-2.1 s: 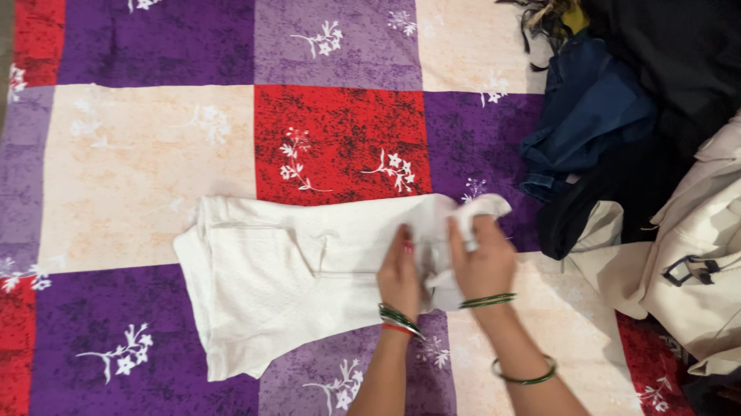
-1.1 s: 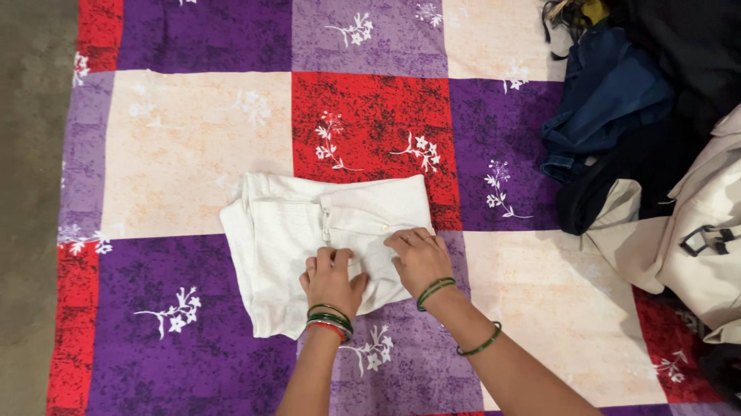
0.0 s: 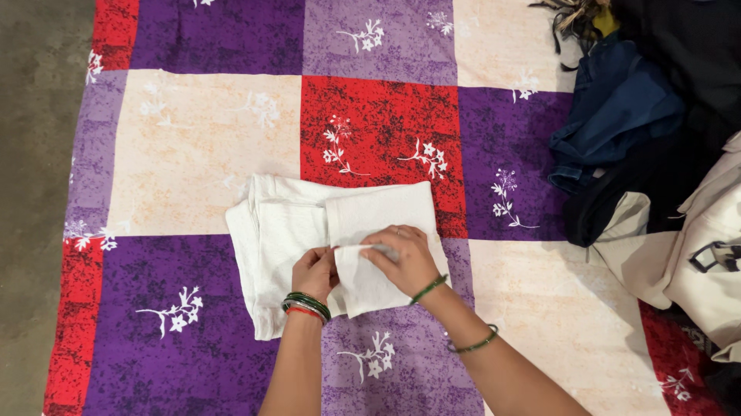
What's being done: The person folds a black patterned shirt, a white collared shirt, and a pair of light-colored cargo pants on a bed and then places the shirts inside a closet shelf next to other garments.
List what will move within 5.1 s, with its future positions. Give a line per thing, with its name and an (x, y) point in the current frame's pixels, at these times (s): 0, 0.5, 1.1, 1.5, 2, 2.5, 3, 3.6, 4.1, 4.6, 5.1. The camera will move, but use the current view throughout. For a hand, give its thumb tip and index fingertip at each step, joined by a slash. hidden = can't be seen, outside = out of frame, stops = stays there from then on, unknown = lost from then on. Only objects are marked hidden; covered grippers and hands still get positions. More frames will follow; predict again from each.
white collared shirt: (333, 248) (337, 249) (395, 262) (349, 262) (387, 236) (422, 272) (428, 276) (427, 272) (430, 272) (438, 262) (437, 252)
left hand: (333, 248)/(336, 251) (357, 248)/(325, 235) (417, 262)/(412, 245) (321, 251)/(325, 236) (331, 237)/(330, 227) (352, 276)/(356, 271) (387, 240)/(389, 225) (414, 242)/(392, 238) (389, 243)/(351, 235) (382, 211)/(367, 203) (376, 281)/(357, 284)
right hand: (366, 255)/(369, 248) (411, 242)/(438, 233) (477, 261)/(487, 242) (368, 271)/(389, 249) (400, 252)/(406, 214) (437, 343)/(417, 310) (482, 286)/(486, 243) (471, 253)/(476, 246) (489, 269)/(517, 268) (511, 246)/(524, 245) (479, 318)/(487, 326)

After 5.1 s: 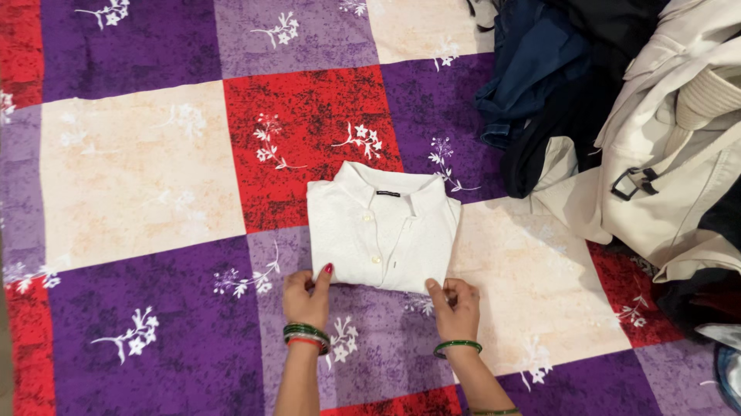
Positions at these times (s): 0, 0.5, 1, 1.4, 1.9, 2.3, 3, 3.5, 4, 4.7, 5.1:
white collared shirt: (382, 231) (387, 243) (384, 236) (381, 229) (382, 230) (386, 240) (404, 270) (536, 395) outside outside outside
left hand: (328, 270)/(312, 277) (388, 266)/(369, 226) (383, 263)/(371, 225) (385, 250)/(374, 214) (375, 253)/(352, 214) (339, 246)/(321, 256) (357, 284)/(355, 264) (448, 410)/(453, 367) outside unknown
right hand: (430, 285)/(441, 292) (394, 255)/(418, 250) (394, 254)/(403, 242) (397, 246)/(413, 213) (406, 248)/(435, 218) (424, 267)/(450, 273) (452, 281)/(445, 266) outside/(608, 373) outside unknown

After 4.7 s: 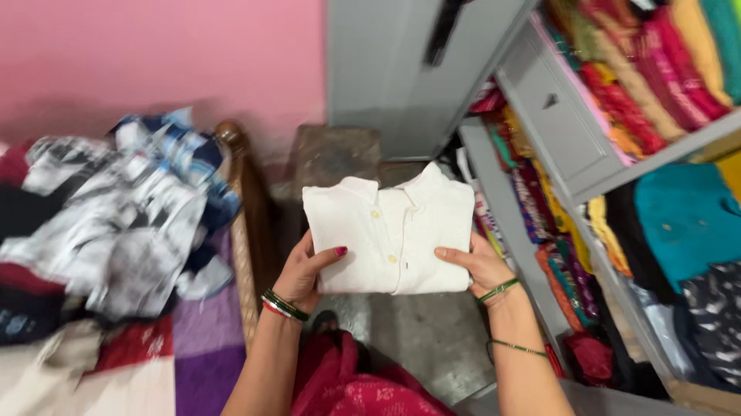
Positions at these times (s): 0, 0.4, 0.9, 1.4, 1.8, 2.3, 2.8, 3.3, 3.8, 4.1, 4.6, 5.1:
white collared shirt: (390, 235) (528, 246) (652, 305) (657, 336) (595, 366) (590, 373) (643, 356) (659, 290) stops
left hand: (342, 252)/(340, 223) (433, 257)/(433, 228) (511, 290)/(522, 268) (515, 315)/(532, 293) (470, 347)/(485, 329) (461, 347)/(461, 320) (526, 348)/(543, 318) (550, 348)/(560, 318) (518, 375)/(534, 339) (446, 394)/(480, 367) (446, 393)/(474, 372) (520, 284)/(558, 262)
right hand: (438, 254)/(434, 226) (526, 281)/(523, 257) (591, 362)/(599, 342) (586, 387)/(588, 381) (528, 408)/outside outside (543, 388)/(574, 395) (550, 352)/(574, 352) (517, 373)/(541, 372) outside/(482, 404) outside/(474, 405) (545, 311)/(573, 292)

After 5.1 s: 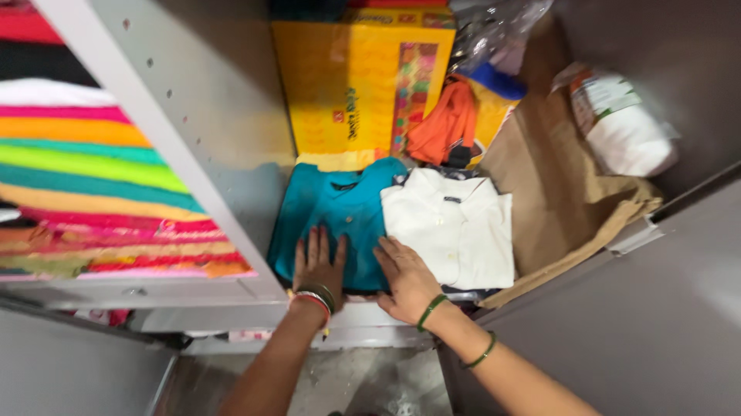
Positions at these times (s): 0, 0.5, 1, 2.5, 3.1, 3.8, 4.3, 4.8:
left hand: (346, 292)/(342, 231) (320, 252)/(316, 206) (376, 323)/(359, 256) (359, 274)/(326, 238) (150, 386)/(69, 380) outside outside outside
right hand: (386, 293)/(380, 247) (375, 240)/(365, 219) (397, 304)/(390, 261) (379, 264)/(406, 233) (159, 366)/(168, 308) outside outside outside

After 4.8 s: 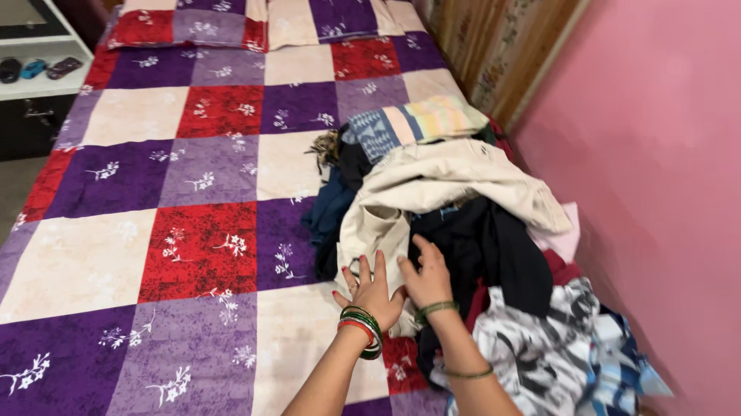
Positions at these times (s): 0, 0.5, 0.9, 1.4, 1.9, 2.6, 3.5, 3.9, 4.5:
cream cargo pants: (417, 191) (415, 182) (410, 202) (288, 308) (230, 343) (234, 346) (97, 341) (97, 337) (129, 314)
black printed shirt: (486, 254) (486, 254) (486, 254) (486, 254) (486, 254) (486, 254) (486, 254) (486, 254) (327, 295)
left hand: (405, 293)/(377, 251) (394, 256)/(360, 222) (394, 245)/(346, 213) (259, 331)/(271, 319) (181, 406)/(185, 390) (164, 380)/(164, 377) outside (36, 369)/outside (226, 335)/(220, 289)
right hand: (402, 258)/(418, 235) (420, 202)/(418, 191) (390, 260)/(385, 264) (294, 352)/(302, 350) (214, 356)/(244, 341) (262, 379)/(283, 353) (96, 381)/(97, 372) (185, 349)/(195, 329) (287, 292)/(288, 292)

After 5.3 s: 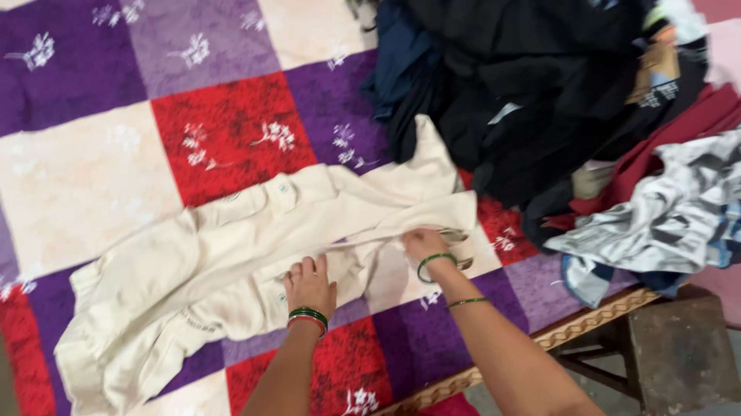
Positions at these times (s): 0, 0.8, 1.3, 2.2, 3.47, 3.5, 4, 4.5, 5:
cream cargo pants: (266, 260) (245, 278) (238, 289) (224, 298) (206, 310) (203, 307) (212, 259) (222, 252) (206, 266)
left hand: (334, 287)/(321, 257) (225, 341)/(209, 344) (148, 351)/(169, 336) (150, 404)/(145, 379) outside/(60, 404) (58, 402)/(53, 390) (84, 280)/(73, 269) (85, 309)/(40, 329) (78, 292)/(11, 276)
right hand: (405, 238)/(406, 237) (337, 266)/(342, 265) (357, 300)/(356, 281) (287, 337)/(285, 298) (292, 315)/(298, 294) (291, 302)/(297, 280) (266, 204)/(276, 191) (276, 226)/(293, 205) (248, 252)/(256, 235)

